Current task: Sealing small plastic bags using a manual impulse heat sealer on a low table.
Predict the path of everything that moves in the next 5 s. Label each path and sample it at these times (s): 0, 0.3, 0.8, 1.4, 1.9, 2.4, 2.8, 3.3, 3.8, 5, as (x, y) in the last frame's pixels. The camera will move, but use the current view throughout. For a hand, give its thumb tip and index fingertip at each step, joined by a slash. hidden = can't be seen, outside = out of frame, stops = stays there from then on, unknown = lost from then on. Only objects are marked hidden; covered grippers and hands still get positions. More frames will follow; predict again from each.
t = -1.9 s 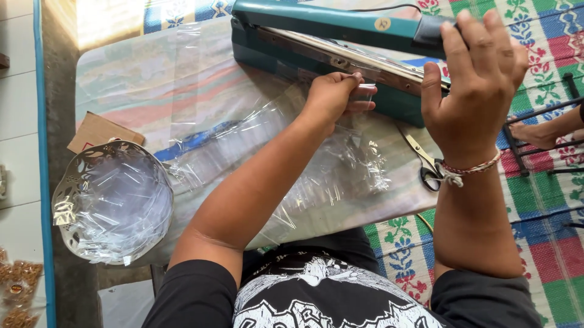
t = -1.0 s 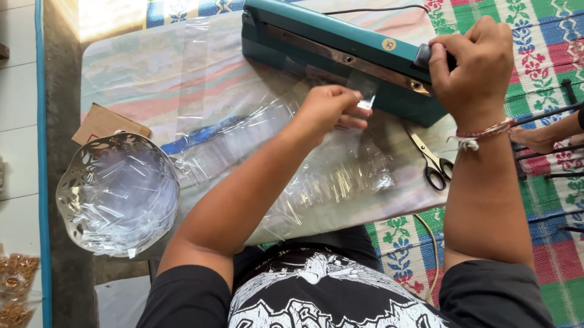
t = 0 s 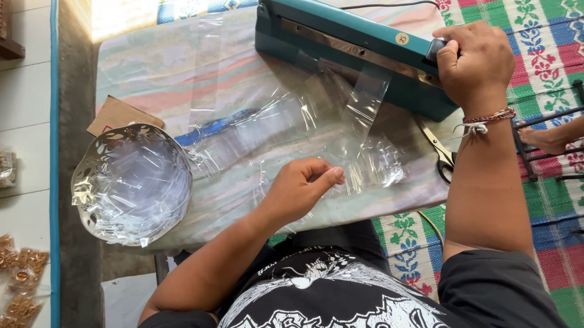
small clear plastic bag: (366, 100) (366, 100) (366, 100) (366, 100) (350, 77) (314, 50) (262, 105) (237, 176) (224, 189) hidden
left hand: (341, 171)/(342, 184) (344, 174)/(340, 185) (357, 174)/(355, 171) (346, 174)/(354, 153) (305, 118)/(310, 96) (264, 77)/(264, 52) (200, 85)/(214, 82) (170, 143)/(187, 152) (172, 190)/(198, 187) (193, 189)/(190, 180)
right hand: (452, 44)/(439, 33) (452, 44)/(439, 33) (451, 47)/(440, 37) (470, 22)/(469, 21) (462, 72)/(505, 54) (411, 86)/(407, 90) (393, 109)/(390, 109) (385, 146)/(388, 138) (301, 181)/(286, 166) (350, 138)/(358, 115)

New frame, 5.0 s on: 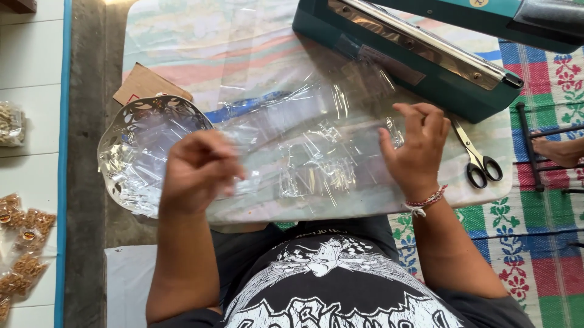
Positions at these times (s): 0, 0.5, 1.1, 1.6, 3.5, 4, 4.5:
metal bowl of plastic scraps: (155, 155) (155, 155) (155, 155) (155, 155) (159, 153) (163, 126) (171, 34)
small clear plastic bag: (241, 159) (364, 114) (394, 93) (397, 86) (415, 68) stops
brown cardboard piece with sticker: (149, 90) (149, 90) (149, 90) (149, 90) (149, 90) (139, 70) (171, 105)
left hand: (228, 165)/(227, 156) (351, 126)/(370, 75) (418, 57)/(417, 69) (421, 52)/(420, 63) (105, 180)/(98, 180) (112, 159)/(116, 157) (140, 72)/(142, 71)
right hand: (382, 129)/(396, 106) (379, 103)/(380, 102) (520, 59)/(519, 55) (545, 43)/(573, 13) unknown

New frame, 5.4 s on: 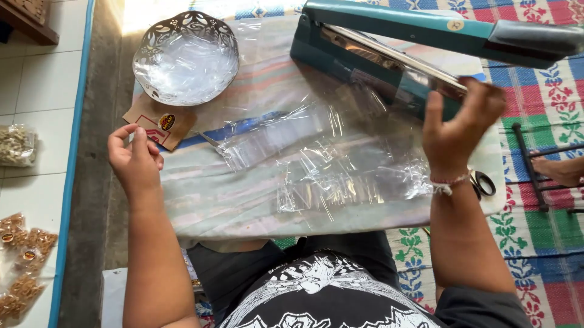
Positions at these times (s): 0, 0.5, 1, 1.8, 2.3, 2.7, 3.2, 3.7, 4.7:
small clear plastic bag: (413, 88) (429, 111) (366, 143) (321, 202) (322, 187) hidden hidden hidden hidden
stack of clear plastic bags: (274, 137) (274, 137) (274, 137) (274, 137) (274, 137) (274, 137) (273, 136) (286, 135) (265, 60)
left hand: (140, 130)/(138, 129) (144, 151)/(145, 148) (304, 188)/(297, 151) (325, 204)/(330, 199) (326, 180)/(320, 178) (320, 183)/(313, 171) (284, 180)/(278, 172) (262, 171)/(259, 166) (247, 176)/(246, 171)
right hand: (440, 91)/(461, 82) (444, 100)/(450, 104) (367, 162)/(379, 143) (386, 179)/(399, 157) (388, 171)/(395, 159) (351, 147)/(348, 130) (332, 144)/(298, 103) (332, 131)/(325, 122) (273, 84)/(273, 68)

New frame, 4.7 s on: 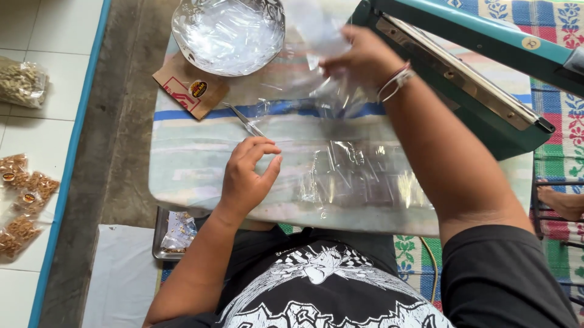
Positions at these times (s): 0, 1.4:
stack of clear plastic bags: (319, 41) (320, 61)
right hand: (319, 67)/(322, 50) (325, 93)/(324, 69)

